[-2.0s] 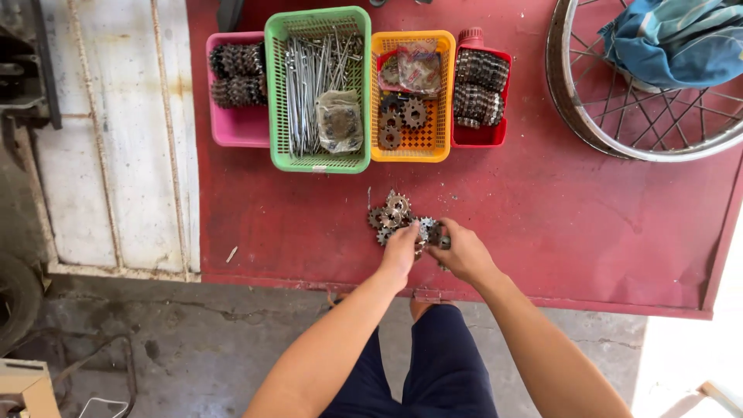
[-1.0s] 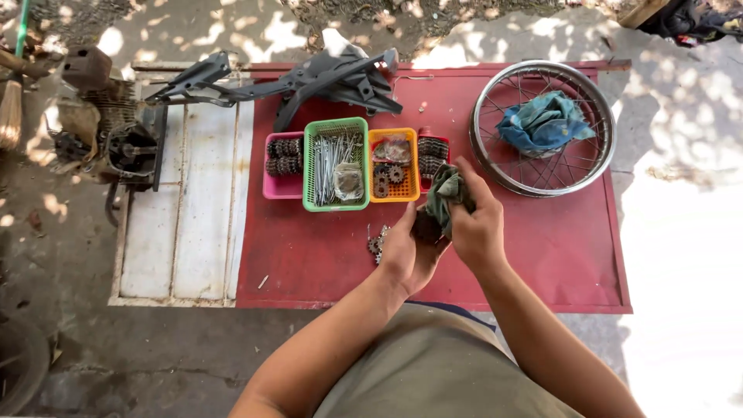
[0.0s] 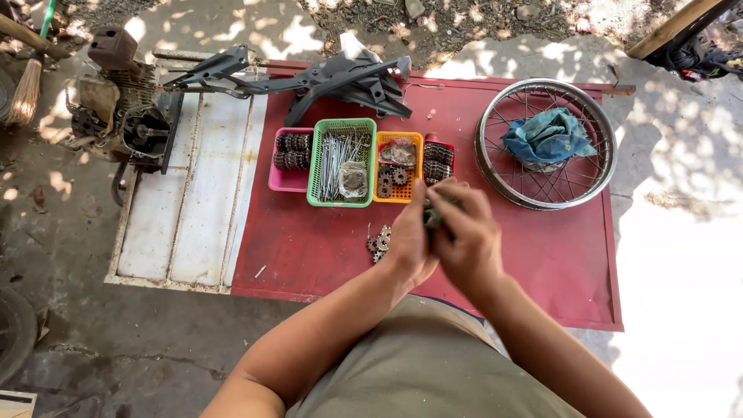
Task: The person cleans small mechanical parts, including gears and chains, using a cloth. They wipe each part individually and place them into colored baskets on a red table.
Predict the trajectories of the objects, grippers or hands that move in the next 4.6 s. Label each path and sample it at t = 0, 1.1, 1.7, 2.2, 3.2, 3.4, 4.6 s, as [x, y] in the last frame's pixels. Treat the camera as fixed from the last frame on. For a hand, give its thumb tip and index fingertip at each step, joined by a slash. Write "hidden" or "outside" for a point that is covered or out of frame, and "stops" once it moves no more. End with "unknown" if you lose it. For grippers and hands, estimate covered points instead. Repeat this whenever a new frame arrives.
olive green cloth: [434, 217] [438, 216] [430, 215] [423, 227] [436, 203] [413, 221] [204, 275]
small dark metal sprocket: hidden [426, 205] [424, 209] [424, 205] [426, 216] [415, 203] [218, 274]
left hand: [412, 181]/[453, 181] [396, 177]/[448, 179] [396, 179]/[446, 181] [408, 184]/[431, 173] [411, 190]/[440, 189] [406, 185]/[435, 179] [186, 267]/[202, 240]
right hand: [439, 221]/[427, 192] [451, 225]/[439, 206] [442, 226]/[432, 205] [430, 239]/[421, 222] [450, 203]/[442, 186] [425, 230]/[410, 213] [215, 275]/[197, 266]

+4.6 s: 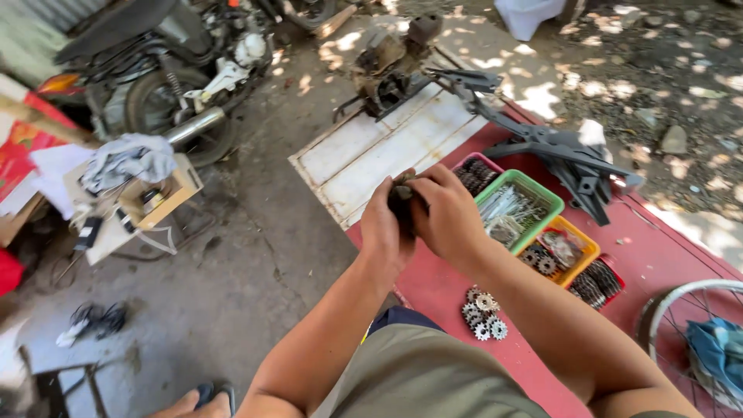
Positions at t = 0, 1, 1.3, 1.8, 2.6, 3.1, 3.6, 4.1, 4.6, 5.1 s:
olive green cloth: [403, 195] [412, 209] [408, 201] [404, 203] [490, 272] [567, 309] [566, 354] [587, 403] [595, 331] hidden
small dark metal sprocket: [399, 202] [415, 194] [405, 196] [401, 198] [492, 245] [517, 283] [547, 356] [570, 353] [587, 319] hidden
left hand: [389, 179]/[412, 172] [400, 179]/[426, 176] [398, 178]/[420, 174] [390, 177]/[418, 174] [483, 219]/[512, 225] [521, 245]/[552, 277] [559, 391]/[582, 335] [576, 371]/[575, 360] [581, 316]/[586, 312] [570, 292]/[579, 287]
right hand: [409, 202]/[405, 186] [415, 221]/[408, 209] [413, 213]/[407, 199] [398, 216]/[398, 205] [496, 280]/[488, 263] [568, 324]/[571, 304] [573, 344]/[550, 370] [580, 389]/[605, 368] [595, 330]/[597, 330] [577, 306]/[581, 307]

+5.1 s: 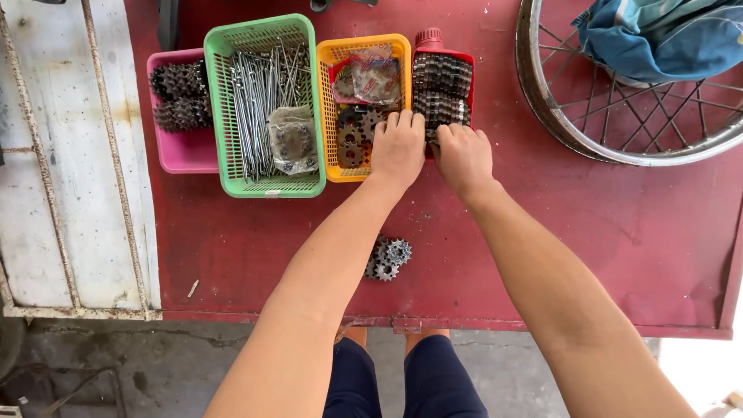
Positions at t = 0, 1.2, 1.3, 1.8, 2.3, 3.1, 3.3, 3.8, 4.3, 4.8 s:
olive green cloth: hidden [370, 239] [382, 239] [397, 292] [365, 392] outside outside outside outside outside
small dark metal sprocket: hidden hidden hidden [351, 276] hidden hidden hidden hidden outside outside
left hand: [416, 138]/[417, 125] [348, 264]/[338, 237] [349, 263]/[336, 238] [362, 285]/[355, 275] [359, 311]/[397, 320] outside outside outside unknown
right hand: [439, 141]/[443, 139] [366, 249]/[372, 235] [378, 247]/[385, 230] [380, 288]/[396, 280] [375, 397]/[387, 348] outside outside outside unknown

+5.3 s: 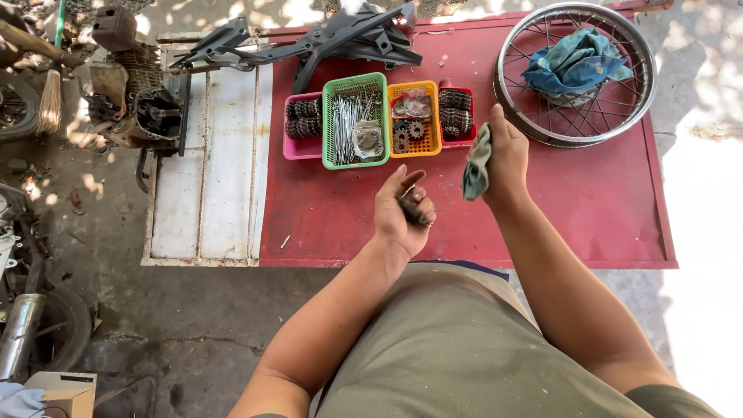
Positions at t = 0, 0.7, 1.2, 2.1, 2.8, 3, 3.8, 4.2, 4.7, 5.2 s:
olive green cloth: [476, 166] [415, 184] [400, 189] [437, 189] [452, 203] [476, 199] [477, 193] [459, 193] [428, 206] [451, 190]
small dark metal sprocket: [412, 209] [421, 205] [416, 203] [407, 200] [425, 191] [442, 193] [448, 187] [431, 187] [399, 197] [424, 182]
left hand: [399, 166]/[418, 173] [380, 151]/[426, 142] [384, 159]/[422, 166] [410, 186]/[408, 188] [443, 206]/[448, 191] [456, 203]/[461, 191] [468, 193]/[473, 180] [443, 195]/[455, 181] [411, 208]/[421, 193] [438, 193]/[445, 178]
right hand: [498, 105]/[494, 144] [406, 125]/[426, 161] [398, 206]/[402, 176] [431, 196]/[434, 176] [461, 185]/[447, 188] [470, 179]/[461, 178] [473, 166]/[469, 172] [456, 179]/[452, 181] [425, 196]/[422, 192] [450, 186]/[444, 178]

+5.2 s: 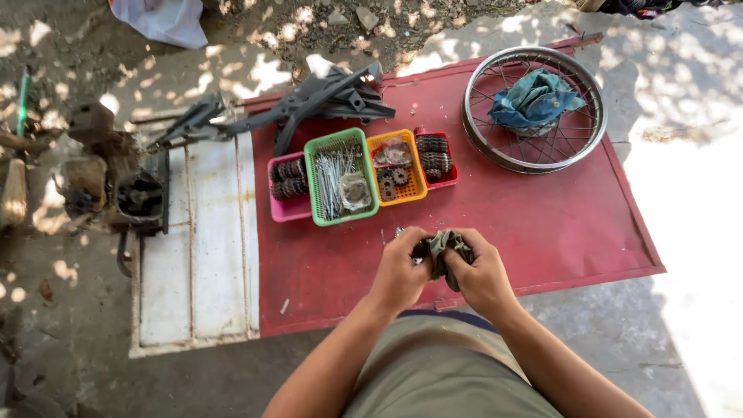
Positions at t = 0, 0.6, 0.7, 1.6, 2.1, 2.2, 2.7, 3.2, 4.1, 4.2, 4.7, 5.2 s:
olive green cloth: [448, 253] [488, 245] [492, 243] [473, 235] [465, 229] [457, 234] [447, 235] [447, 240] [454, 251] [452, 251] [468, 226] [465, 246]
small dark metal sprocket: [421, 250] [463, 244] [467, 243] [448, 237] [425, 234] [423, 236] [423, 236] [422, 244] [431, 258] [433, 260] [431, 238] [436, 243]
left hand: [436, 259]/[441, 244] [480, 251]/[484, 235] [486, 252]/[489, 236] [461, 238]/[470, 229] [440, 233]/[444, 227] [438, 234]/[443, 228] [432, 237]/[436, 231] [435, 241]/[439, 232] [443, 252]/[446, 244] [442, 254]/[447, 251] [448, 237]/[443, 227] [452, 242]/[455, 229]
right hand: [447, 250]/[440, 242] [487, 235]/[476, 231] [491, 236]/[481, 232] [472, 218]/[465, 218] [466, 216]/[458, 208] [458, 227]/[450, 213] [457, 222]/[442, 214] [464, 242]/[439, 220] [461, 242]/[441, 228] [458, 243]/[440, 232] [476, 212]/[459, 203] [467, 237]/[453, 223]

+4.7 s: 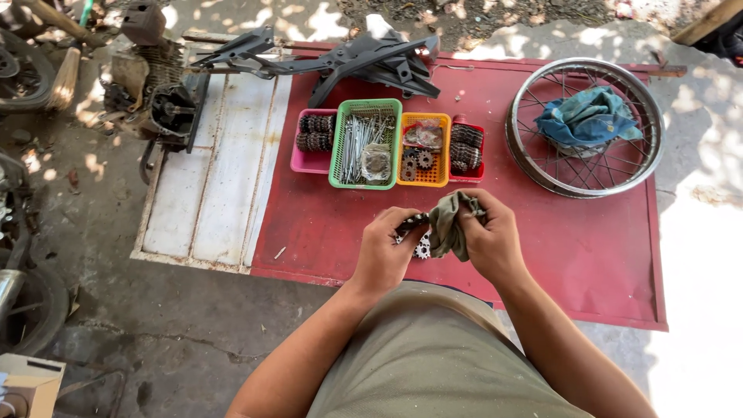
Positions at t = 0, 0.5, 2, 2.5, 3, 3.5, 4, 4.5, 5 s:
olive green cloth: [452, 223] [442, 241] [504, 212] [449, 237] [452, 225] [450, 241] [465, 217] [489, 226] [468, 242]
small dark metal sprocket: [410, 224] [414, 230] [424, 229] [416, 238] [410, 226] [440, 249] [440, 231] [467, 242] [443, 235]
left hand: [427, 228]/[425, 217] [430, 234]/[436, 221] [427, 237]/[431, 228] [433, 241]/[431, 231] [427, 228]/[427, 219] [443, 260]/[441, 256] [434, 223]/[443, 226] [457, 243]/[468, 242] [446, 237]/[449, 230]
right hand: [464, 211]/[449, 198] [446, 233]/[436, 216] [506, 191]/[501, 176] [443, 237]/[434, 221] [440, 220]/[434, 200] [448, 210]/[449, 244] [449, 201]/[455, 205] [486, 202]/[481, 201] [458, 249]/[456, 239]

